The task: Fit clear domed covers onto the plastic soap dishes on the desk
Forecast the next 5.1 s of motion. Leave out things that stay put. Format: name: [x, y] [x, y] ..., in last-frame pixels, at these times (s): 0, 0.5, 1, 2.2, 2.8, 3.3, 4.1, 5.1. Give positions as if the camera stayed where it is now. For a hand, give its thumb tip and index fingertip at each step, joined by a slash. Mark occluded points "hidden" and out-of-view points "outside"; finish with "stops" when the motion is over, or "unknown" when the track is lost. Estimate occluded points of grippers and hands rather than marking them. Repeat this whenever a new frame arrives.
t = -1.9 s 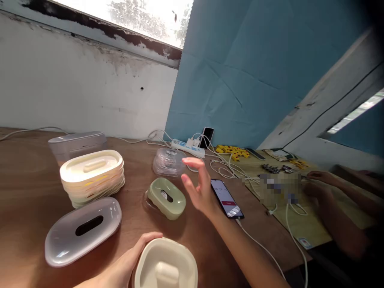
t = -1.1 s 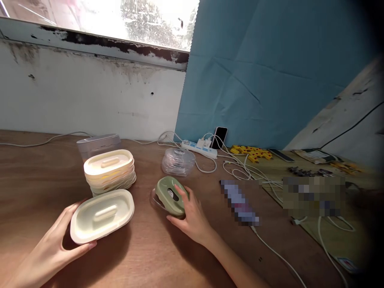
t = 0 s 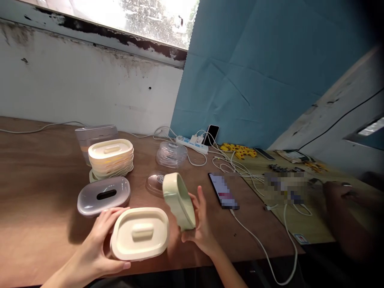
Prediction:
cream soap dish base: [140, 234] [140, 250] [141, 264] [144, 251] [144, 248] hidden hidden hidden
green slotted soap tray: [179, 201] [150, 242] [142, 254] [141, 254] [140, 251] [138, 259] [139, 255] [138, 259]
clear domed cover: [157, 184] [157, 184] [157, 184] [157, 184] [162, 194] [144, 241] stops
left hand: [125, 257]/[127, 211] [125, 264]/[134, 217] [126, 269]/[125, 209] [123, 258]/[130, 219] [121, 257]/[130, 219] [122, 257]/[126, 215] stops
right hand: [186, 239]/[198, 186] [162, 270]/[175, 204] [157, 278]/[168, 211] [161, 257]/[163, 209] [163, 208]/[172, 180] [155, 268]/[154, 228] [156, 279]/[151, 235] [158, 272]/[148, 237]

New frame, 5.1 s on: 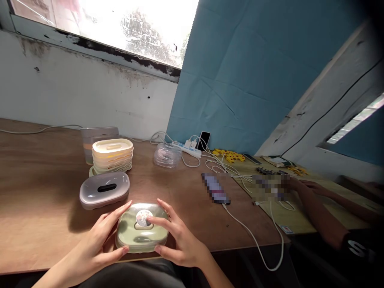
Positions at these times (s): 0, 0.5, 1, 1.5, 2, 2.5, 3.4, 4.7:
green slotted soap tray: [142, 230] [154, 215] [189, 181] stops
clear domed cover: [142, 224] [154, 209] [190, 178] [194, 178] stops
grey slotted soap tray: [105, 189] [105, 189] [105, 189] [105, 189] [109, 168] [109, 144] [114, 143] [150, 218]
cream soap dish base: [113, 146] [113, 146] [113, 146] [113, 146] [113, 146] [113, 146] [113, 153] [150, 226]
clear domed cover: [167, 153] [167, 153] [167, 153] [167, 153] [167, 152] [181, 148] [175, 162] [151, 191]
left hand: [124, 241]/[128, 204] [124, 234]/[125, 201] [104, 211]/[110, 190] [92, 197]/[93, 172] [101, 183]/[93, 153] [106, 151]/[96, 133] [112, 149]/[103, 134] [138, 231]/[148, 195]
right hand: [158, 254]/[148, 220] [158, 240]/[160, 203] [188, 190]/[197, 176] [171, 156]/[178, 139] [171, 153]/[177, 142] [183, 158]/[190, 147] [173, 173]/[183, 158] [151, 204]/[164, 185]

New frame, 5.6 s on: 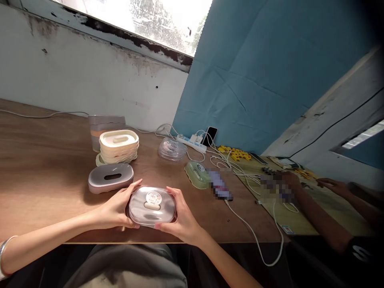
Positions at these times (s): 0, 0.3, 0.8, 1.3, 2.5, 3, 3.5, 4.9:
grey slotted soap tray: [152, 209] [152, 208] [151, 207] [151, 207] [203, 170] stops
clear domed cover: [152, 203] [152, 202] [152, 201] [151, 202] [204, 166] stops
cream soap dish base: [119, 139] [119, 139] [119, 139] [119, 139] [119, 139] [119, 139] [117, 139] [145, 237]
clear domed cover: [172, 147] [172, 147] [172, 147] [172, 147] [172, 147] [172, 147] [170, 148] [174, 165]
left hand: [136, 224]/[142, 180] [139, 219]/[145, 183] [140, 218]/[146, 184] [139, 216]/[142, 182] [138, 218]/[149, 198] [133, 206]/[146, 192] [125, 141]/[116, 129] [107, 189]/[108, 184]
right hand: [155, 226]/[165, 189] [156, 226]/[167, 194] [153, 227]/[161, 187] [151, 229]/[162, 188] [192, 155]/[200, 148] unknown

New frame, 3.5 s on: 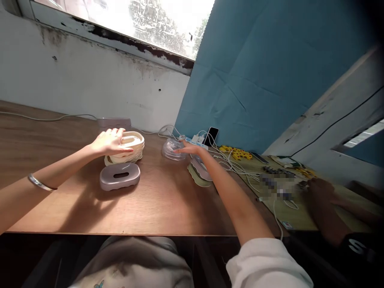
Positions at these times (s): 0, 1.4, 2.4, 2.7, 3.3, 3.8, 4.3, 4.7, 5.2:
grey slotted soap tray: [120, 176] [122, 174] [150, 208] [152, 213] [152, 216] [151, 217] [148, 215] stops
cream soap dish base: [127, 140] [156, 226] [156, 226] [156, 226] hidden hidden hidden hidden hidden
clear domed cover: [175, 148] [178, 164] [160, 190] [157, 194] [154, 203] [151, 211] [149, 209] stops
left hand: [134, 142]/[125, 131] [118, 186]/[118, 181] [136, 223]/[147, 218] [141, 233]/[149, 223] [141, 234]/[143, 223] [138, 229]/[138, 193] [135, 223]/[138, 192] [134, 224]/[134, 189] [132, 221]/[135, 190]
right hand: [178, 143]/[181, 141] [187, 163]/[172, 161] [158, 209]/[166, 182] [156, 215]/[164, 185] [151, 222]/[159, 189] [149, 238]/[166, 194] [158, 230]/[161, 199] [150, 233]/[155, 203] [152, 232]/[151, 209]

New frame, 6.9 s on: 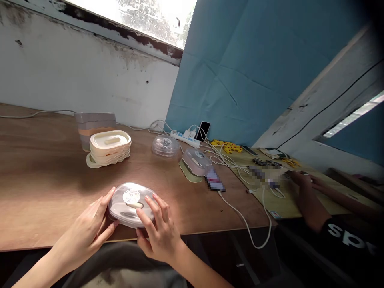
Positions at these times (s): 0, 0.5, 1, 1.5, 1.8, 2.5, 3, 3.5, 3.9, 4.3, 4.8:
green slotted soap tray: [191, 174] [191, 174] [191, 174] [182, 171] stops
grey slotted soap tray: [197, 163] [197, 163] [197, 163] [188, 159] stops
grey slotted soap tray: [133, 208] [132, 207] [135, 208] [135, 208] [134, 208] [150, 179] stops
clear domed cover: [197, 159] [197, 159] [197, 159] [188, 155] stops
clear domed cover: [133, 202] [132, 202] [135, 203] [135, 203] [134, 203] [150, 174] stops
cream soap dish base: [110, 140] [110, 140] [110, 140] [110, 140] [110, 140] [110, 140] [111, 140] [103, 180] [131, 212] [134, 208] [134, 208]
left hand: [115, 216]/[117, 188] [114, 216]/[117, 188] [114, 216]/[118, 189] [115, 218]/[117, 189] [115, 220]/[115, 189] [117, 219]/[122, 202] [112, 147]/[101, 132] [93, 188]/[85, 158] [116, 222]/[119, 192] [107, 172]/[98, 144] [91, 114]/[88, 112]
right hand: [142, 231]/[137, 210] [140, 233]/[134, 212] [197, 170]/[215, 154] [181, 165]/[208, 151] [141, 229]/[144, 198] [153, 223]/[156, 213] [138, 234]/[140, 210] [141, 231]/[146, 199] [148, 232]/[155, 192] [150, 221]/[154, 194] [151, 220]/[153, 194]

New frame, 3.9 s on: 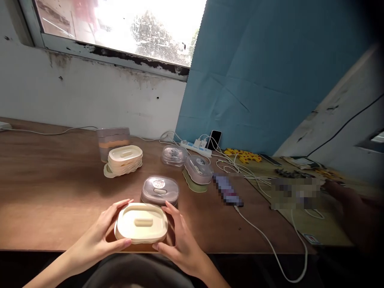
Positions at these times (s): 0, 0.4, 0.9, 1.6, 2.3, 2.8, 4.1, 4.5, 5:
cream soap dish base: [142, 222] [145, 219] [145, 219] [146, 228] [139, 234] [139, 230] hidden hidden hidden
grey slotted soap tray: [113, 133] [113, 133] [114, 133] [135, 215] [139, 222] [139, 219] [140, 224] stops
clear domed cover: [174, 154] [174, 154] [174, 154] [174, 154] [174, 154] [174, 154] [141, 216] [140, 217] [140, 219]
left hand: [128, 232]/[132, 202] [122, 182]/[115, 156] [110, 130]/[108, 128] [127, 231]/[125, 198] [126, 239]/[134, 203] [123, 236]/[138, 217] [122, 241]/[127, 196] [124, 238]/[128, 197] [123, 235]/[128, 200]
right hand: [158, 246]/[165, 204] [161, 235]/[165, 205] [162, 233]/[164, 206] [161, 240]/[168, 200] [160, 242]/[160, 209] [172, 182]/[172, 170] [145, 241]/[149, 200] [143, 243]/[149, 203] [148, 245]/[157, 200]

